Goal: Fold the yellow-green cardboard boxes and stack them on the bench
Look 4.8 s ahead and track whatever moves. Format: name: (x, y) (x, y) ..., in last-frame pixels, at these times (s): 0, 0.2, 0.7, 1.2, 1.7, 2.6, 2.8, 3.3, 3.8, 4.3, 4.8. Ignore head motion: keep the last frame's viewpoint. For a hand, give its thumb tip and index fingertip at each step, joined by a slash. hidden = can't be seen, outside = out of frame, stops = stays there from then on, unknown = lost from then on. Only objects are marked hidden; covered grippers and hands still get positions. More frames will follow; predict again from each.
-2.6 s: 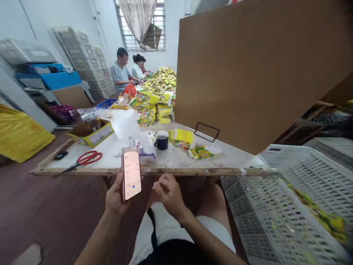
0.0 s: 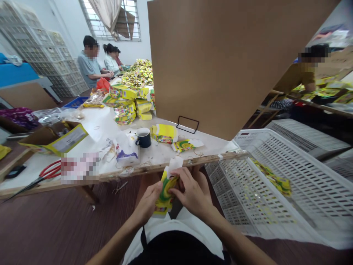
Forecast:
yellow-green cardboard box: (167, 188) (167, 192) (170, 193) (176, 205) (174, 200) (174, 198) (176, 201) hidden hidden hidden hidden
stack of flat yellow-green boxes: (185, 146) (185, 146) (185, 146) (185, 146) (185, 146) (185, 146) (185, 146) (185, 146) (183, 147) (183, 149) (170, 156)
left hand: (164, 180)/(172, 188) (164, 183)/(173, 189) (169, 184)/(172, 181) (173, 199)/(171, 183) (173, 194)/(173, 178) (173, 195)/(175, 177) (176, 196)/(175, 178) (175, 192)/(177, 182) (170, 190)/(171, 182) (168, 188)/(170, 180) (167, 165)/(166, 154)
right hand: (174, 187)/(171, 175) (174, 187)/(174, 184) (175, 182)/(174, 188) (180, 183)/(178, 188) (179, 187)/(175, 178) (179, 191)/(178, 178) (177, 188)/(173, 177) (202, 143)/(203, 139) (182, 140)/(183, 137) (182, 146)/(183, 144) (176, 152)/(174, 154)

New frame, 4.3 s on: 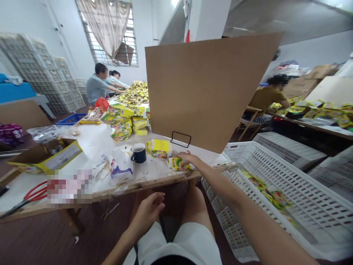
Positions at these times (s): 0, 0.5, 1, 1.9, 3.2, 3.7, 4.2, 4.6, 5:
stack of flat yellow-green boxes: (178, 163) (165, 170) (156, 166) (152, 168) (159, 167) (166, 162) (164, 159) stops
left hand: (164, 204)/(166, 196) (162, 180)/(162, 169) (158, 170)/(155, 163) (152, 176)/(150, 172) (159, 173)/(156, 167) (165, 174)/(160, 162) (165, 170)/(160, 160) (162, 173)/(161, 164) (162, 171)/(161, 166)
right hand: (177, 161)/(178, 159) (172, 167)/(169, 169) (162, 182)/(163, 182) (197, 179)/(193, 186) (193, 151)/(190, 154) (167, 175)/(168, 175) (169, 167)/(169, 162) (168, 169)/(167, 161) (168, 170)/(167, 167)

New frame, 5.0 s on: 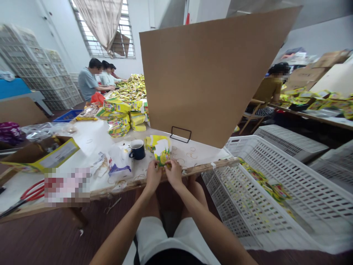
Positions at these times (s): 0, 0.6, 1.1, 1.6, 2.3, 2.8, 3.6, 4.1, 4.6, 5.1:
yellow-green cardboard box: hidden hidden hidden (163, 168) (163, 207) (168, 196) (174, 213) (175, 207) (266, 165) hidden
yellow-green cardboard box: hidden hidden hidden hidden hidden hidden hidden hidden (162, 159) (178, 173)
left hand: (160, 167)/(160, 163) (162, 167)/(159, 161) (161, 166)/(156, 160) (161, 171)/(161, 166) (161, 195)/(168, 203) (166, 196)/(164, 185) (171, 209)/(171, 189) (172, 205)/(171, 184) (166, 168)/(159, 159) (168, 173)/(169, 176)
right hand: (167, 166)/(166, 163) (169, 167)/(168, 163) (168, 167)/(167, 162) (172, 172)/(171, 163) (172, 200)/(170, 192) (171, 194)/(170, 195) (183, 192)/(176, 188) (177, 200)/(175, 186) (236, 171)/(247, 166) (186, 181)/(188, 167)

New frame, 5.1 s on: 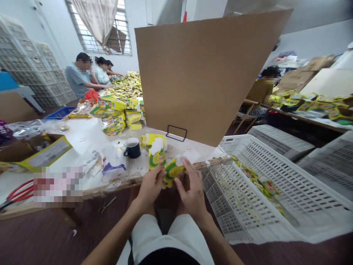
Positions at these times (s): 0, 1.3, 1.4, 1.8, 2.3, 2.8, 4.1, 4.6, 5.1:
yellow-green cardboard box: (173, 171) (175, 209) (176, 208) (170, 200) (174, 206) hidden hidden hidden hidden
yellow-green cardboard box: hidden hidden hidden hidden hidden (157, 159) (171, 200) (172, 193) (174, 208)
left hand: (163, 171)/(165, 174) (174, 204)/(173, 192) (174, 204)/(172, 188) (169, 198)/(172, 181) (174, 201)/(175, 184) (152, 164)/(151, 165) (171, 194)/(178, 196) (171, 190)/(171, 183) (172, 201)/(170, 189)

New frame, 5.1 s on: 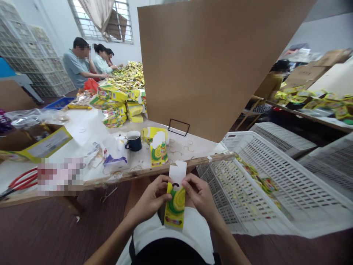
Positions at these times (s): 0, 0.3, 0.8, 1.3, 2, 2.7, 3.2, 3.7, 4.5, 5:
yellow-green cardboard box: (175, 202) (174, 198) (172, 192) (172, 192) (254, 142) hidden hidden hidden hidden hidden
yellow-green cardboard box: hidden hidden hidden hidden (157, 154) (171, 187) (171, 185) (177, 199) (174, 193) (176, 194)
left hand: (174, 195)/(171, 183) (172, 190)/(169, 168) (171, 186)/(169, 178) (170, 189)/(172, 173) (155, 156)/(152, 153) (172, 183)/(174, 185) (170, 178)/(174, 178) (175, 193)/(172, 178) (174, 189)/(175, 170) (177, 190)/(176, 173)
right hand: (183, 181)/(181, 188) (183, 181)/(177, 182) (185, 181)/(180, 175) unknown

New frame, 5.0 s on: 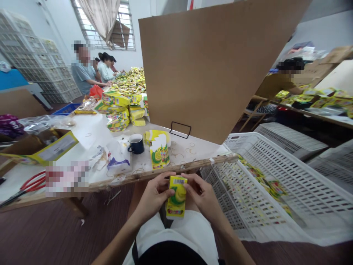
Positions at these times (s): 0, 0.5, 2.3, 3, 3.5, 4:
yellow-green cardboard box: (177, 197) (262, 163) hidden hidden hidden hidden
yellow-green cardboard box: hidden (156, 154) (179, 186) (180, 195) (181, 199) (271, 163)
left hand: (178, 192)/(177, 176) (157, 157)/(151, 149) (178, 186)/(176, 169) (179, 193)/(180, 176) (183, 196)/(184, 178) (158, 158)/(155, 152)
right hand: (184, 186)/(181, 177) (238, 166)/(249, 162) (187, 181)/(186, 169) (188, 183)/(183, 176) (183, 185)/(180, 177) (240, 166)/(246, 158)

